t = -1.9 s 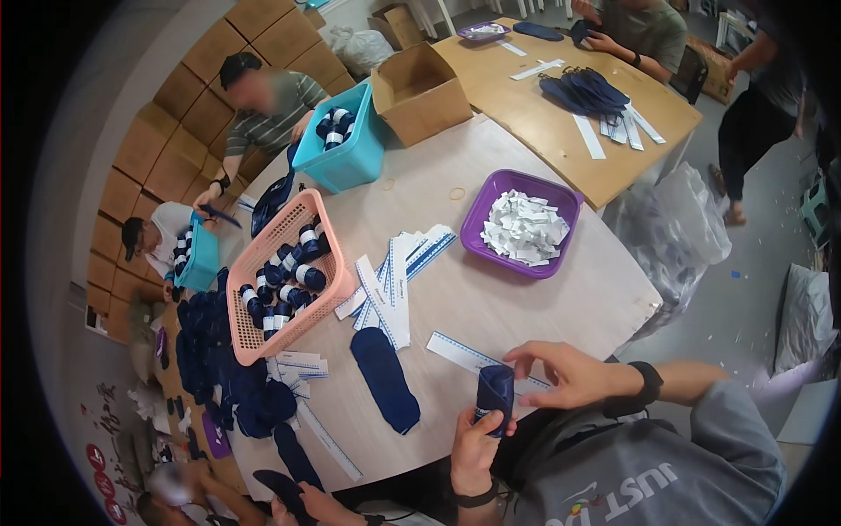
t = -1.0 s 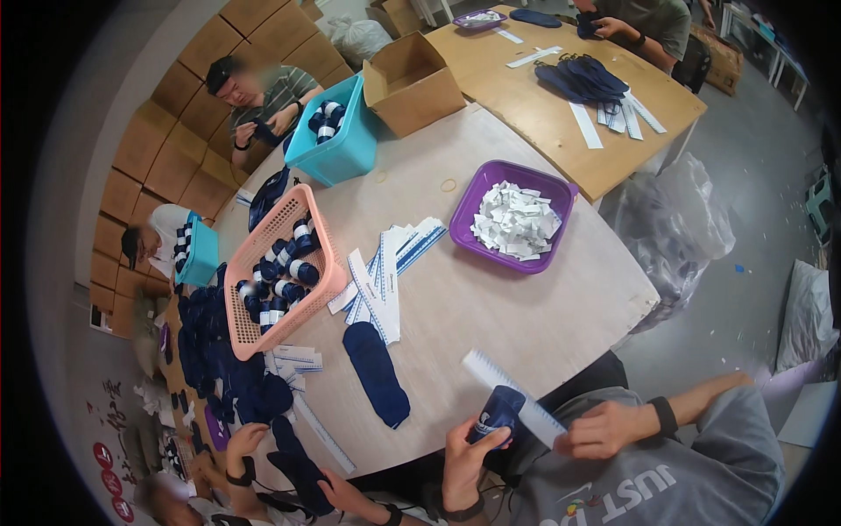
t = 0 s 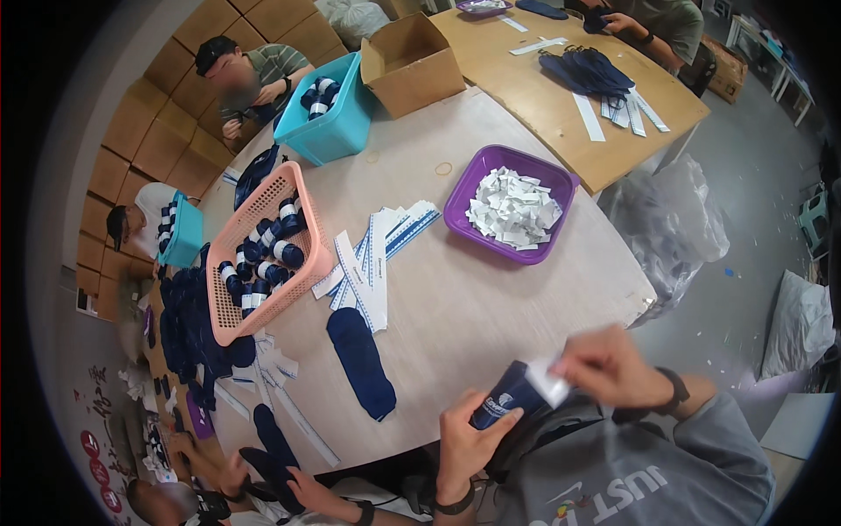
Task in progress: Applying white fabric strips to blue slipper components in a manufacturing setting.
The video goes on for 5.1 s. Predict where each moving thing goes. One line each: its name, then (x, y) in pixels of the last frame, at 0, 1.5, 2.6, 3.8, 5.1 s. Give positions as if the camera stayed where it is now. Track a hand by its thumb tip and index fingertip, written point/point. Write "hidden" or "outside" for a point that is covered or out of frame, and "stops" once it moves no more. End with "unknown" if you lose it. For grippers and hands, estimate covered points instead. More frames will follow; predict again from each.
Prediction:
rolled navy slippers: (507, 396) (507, 387) (529, 396) (513, 414) (518, 410)
white band with blue trim: (547, 383) (519, 414) (496, 365) (494, 382) (520, 448)
left hand: (515, 411)/(501, 398) (506, 403)/(499, 371) (546, 409)/(512, 382) (511, 418)/(501, 387) (508, 431)/(516, 411)
right hand: (552, 372)/(550, 372) (510, 404)/(511, 370) (539, 407)/(523, 380) (522, 437)/(527, 420) (522, 428)/(512, 409)

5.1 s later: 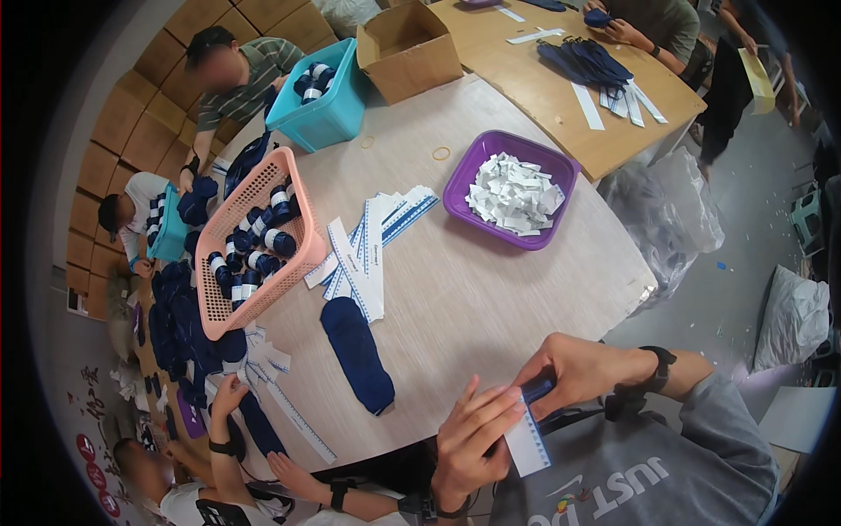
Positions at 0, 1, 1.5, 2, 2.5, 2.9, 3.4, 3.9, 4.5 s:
rolled navy slippers: (520, 401) (520, 410) (517, 400) (498, 387) (500, 415) (524, 427) (531, 420) (537, 428) (545, 449)
white band with blue trim: (524, 441) (524, 426) (526, 415) (496, 405) (498, 407) (532, 430) (520, 424) (532, 437) (546, 458)
left hand: (511, 423)/(520, 402) (517, 422)/(525, 415) (508, 410)/(527, 395) (500, 398)/(490, 384) (522, 410)/(510, 400) (535, 423)/(527, 417) (533, 429)/(526, 410) (534, 437)/(535, 429) (540, 457)/(547, 457)
right hand: (526, 419)/(513, 401) (533, 392)/(538, 377) (536, 392)/(540, 377) (532, 403)/(536, 380) (518, 410)/(500, 391) (528, 411)/(522, 397) (550, 241)/(542, 236) (568, 435)/(538, 391) (574, 457)/(556, 434)

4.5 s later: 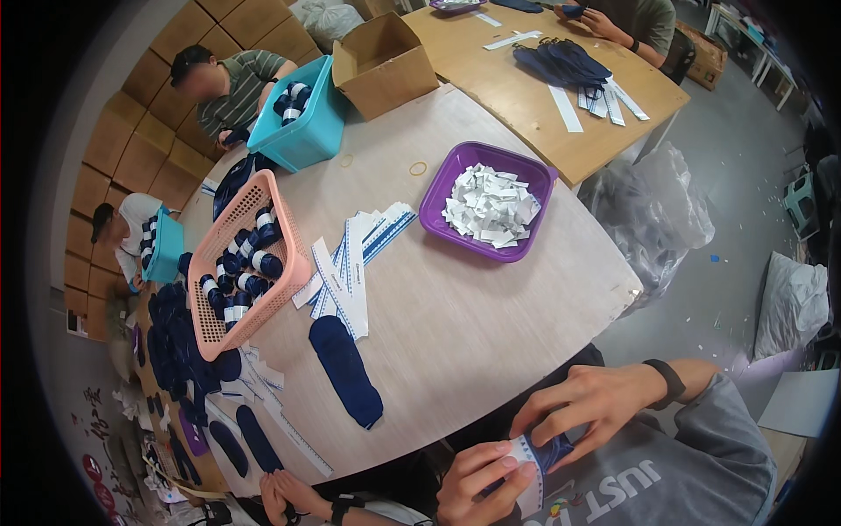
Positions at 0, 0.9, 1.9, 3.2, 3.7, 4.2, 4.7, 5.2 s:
rolled navy slippers: (526, 460) (492, 425) (500, 426) (513, 425) (524, 410) (526, 388) (555, 366) (561, 352)
white band with blue trim: (527, 469) (494, 423) (501, 425) (510, 422) (516, 409) (520, 387) (555, 364) (557, 351)
left hand: (522, 468)/(527, 469) (505, 421)/(489, 405) (489, 435)/(499, 426) (533, 443)/(494, 410) (494, 428)/(480, 395) (485, 373)/(487, 371) (526, 384)/(507, 351) (522, 334)/(520, 336)
right hand: (555, 468)/(535, 446) (513, 403)/(515, 390) (520, 420)/(526, 401) (536, 440)/(526, 415) (534, 425)/(518, 384) (536, 402)/(522, 367) (558, 397)/(536, 352) (575, 381)/(558, 332)

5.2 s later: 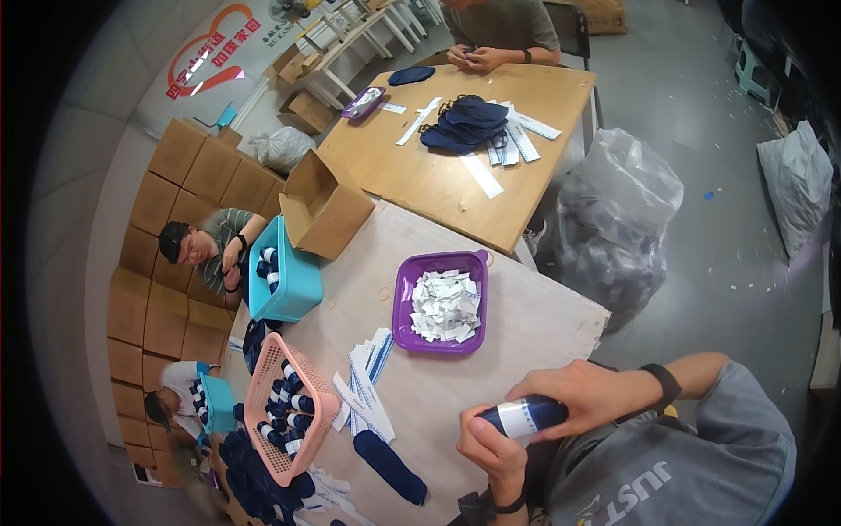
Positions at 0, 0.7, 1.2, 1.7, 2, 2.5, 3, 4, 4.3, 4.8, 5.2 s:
rolled navy slippers: (520, 418) (545, 419) (559, 405) (577, 386) (630, 270) (625, 296) (573, 399) (645, 197) hidden hidden hidden
white band with blue trim: (516, 418) (541, 420) (560, 400) (585, 383) (636, 273) (632, 298) (574, 398) (649, 200) hidden hidden hidden
left hand: (477, 417)/(491, 411) (522, 426)/(517, 409) (574, 454)/(522, 405) (530, 424)/(480, 382) (489, 427)/(465, 404) (529, 421)/(503, 402) (576, 412)/(550, 388) (423, 474)/(427, 465) (422, 479)/(429, 471) (426, 457)/(406, 455) (413, 443)/(397, 437)
right hand: (538, 437)/(508, 406) (550, 436)/(525, 403) (557, 423)/(547, 404) (580, 404)/(564, 367) (628, 266)/(621, 264) (628, 263)/(616, 295) (587, 420)/(558, 381) (648, 210)/(648, 207) (625, 244)/(625, 242) (583, 374)/(560, 368) (539, 458)/(524, 444)

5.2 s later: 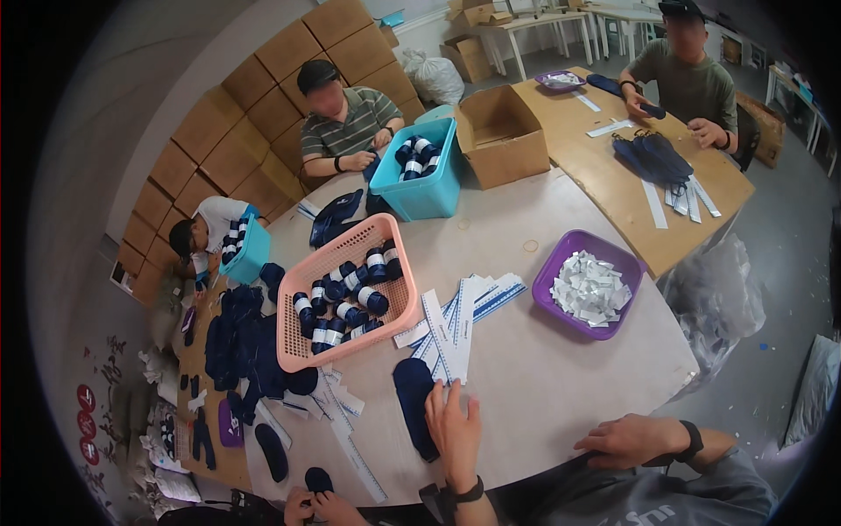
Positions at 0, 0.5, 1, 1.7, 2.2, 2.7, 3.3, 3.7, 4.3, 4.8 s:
rolled navy slippers: hidden hidden hidden hidden (743, 291) (725, 349) (664, 438) (659, 434) (667, 415) (668, 420)
white band with blue trim: hidden hidden hidden hidden (744, 295) (731, 354) (676, 428) (671, 422) (677, 402) (674, 404)
flat navy slippers: (418, 406) (491, 422) hidden hidden hidden hidden (504, 428) stops
left hand: (472, 400)/(458, 386) (515, 467)/(495, 453) (575, 448)/(562, 434) (579, 423)/(559, 411) (572, 425)/(561, 407) (608, 410)/(599, 399) (653, 452)/(648, 437) (644, 454)/(648, 448) (648, 431)/(661, 427) (645, 432)/(663, 434)
right hand: (592, 467)/(580, 450) (600, 465)/(589, 450) (767, 295)/(772, 290) (722, 297)/(728, 293) (734, 297)/(746, 289) (725, 366)/(724, 330) (666, 461)/(649, 420) (662, 458)/(647, 416) (670, 434)/(663, 393) (666, 442)/(656, 402)

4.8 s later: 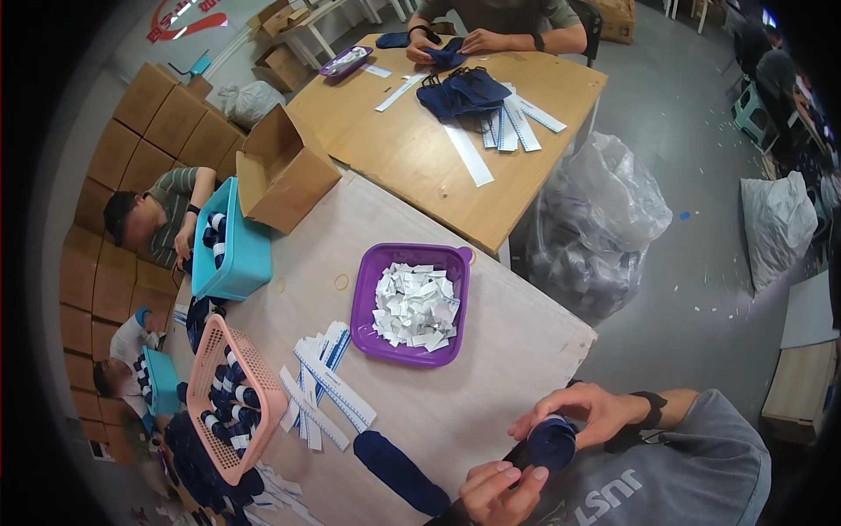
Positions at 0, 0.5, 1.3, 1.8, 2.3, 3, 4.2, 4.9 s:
rolled navy slippers: (552, 442) (550, 443) (654, 237) (670, 131) (641, 122) hidden hidden hidden
white band with blue trim: (556, 419) (527, 440) (656, 243) (671, 129) (644, 120) hidden hidden hidden
flat navy slippers: (401, 473) (401, 473) (387, 459) hidden hidden (419, 436) (438, 442) (438, 437)
left hand: (525, 464)/(541, 471) (526, 464)/(540, 456) (451, 470)/(444, 458) outside outside (462, 467)/(436, 451) (447, 501)/(422, 494) (476, 496)/(468, 487)
right hand: (563, 460)/(530, 425) (547, 455)/(522, 427) (647, 252)/(657, 217) (668, 130)/(681, 121) (640, 130)/(650, 124) (498, 463)/(465, 440) (408, 412)/(398, 404) (435, 454)/(398, 436)

